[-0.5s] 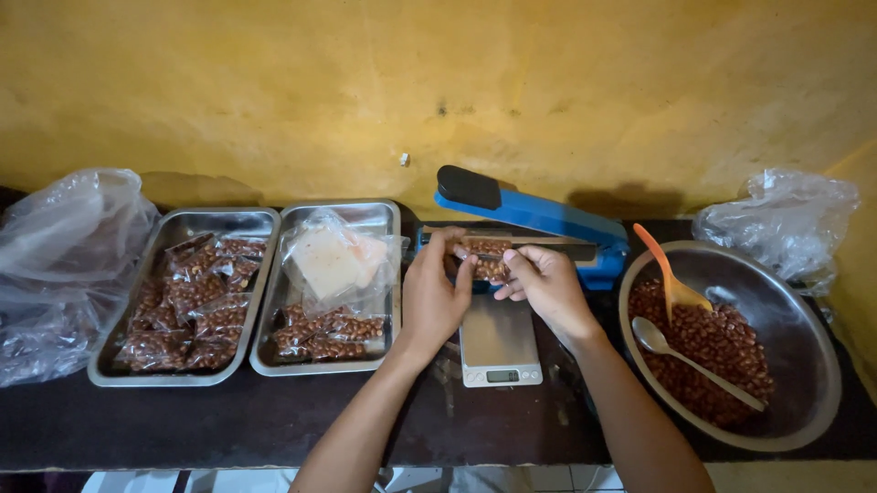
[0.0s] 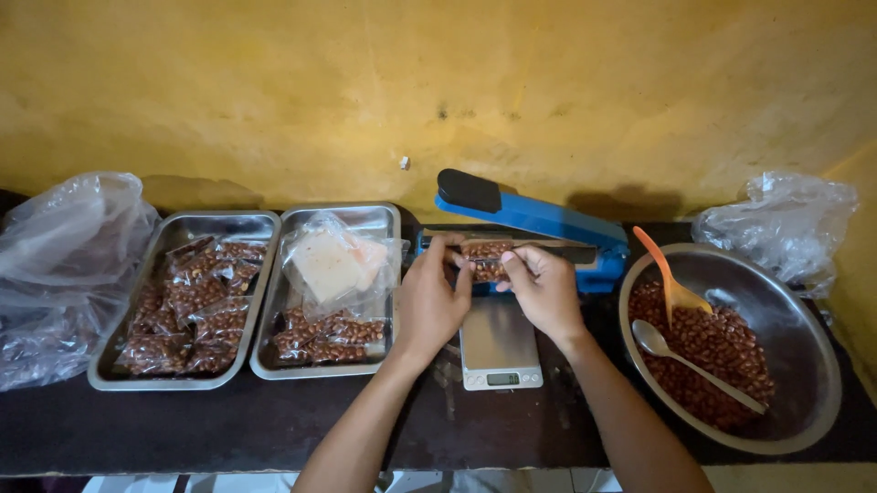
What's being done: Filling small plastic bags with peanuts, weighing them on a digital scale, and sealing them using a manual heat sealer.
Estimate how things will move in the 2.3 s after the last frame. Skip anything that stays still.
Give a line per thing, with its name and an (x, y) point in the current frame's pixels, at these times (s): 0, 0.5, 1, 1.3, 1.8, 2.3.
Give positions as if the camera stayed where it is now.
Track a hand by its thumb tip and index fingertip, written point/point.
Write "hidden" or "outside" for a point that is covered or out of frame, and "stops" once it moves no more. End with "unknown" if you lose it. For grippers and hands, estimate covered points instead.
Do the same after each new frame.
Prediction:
small clear bag of peanuts: (484, 259) (480, 258) (475, 260) (468, 266) (477, 277) (479, 287)
left hand: (470, 268)/(463, 240) (464, 269)/(456, 239) (458, 283)/(462, 226) (455, 289)/(463, 242) (468, 276)/(474, 253) (467, 273)/(469, 270)
right hand: (502, 255)/(495, 264) (498, 255)/(488, 262) (498, 269)/(489, 274) (493, 277)/(484, 281) (499, 271)/(492, 262) (495, 274)/(489, 269)

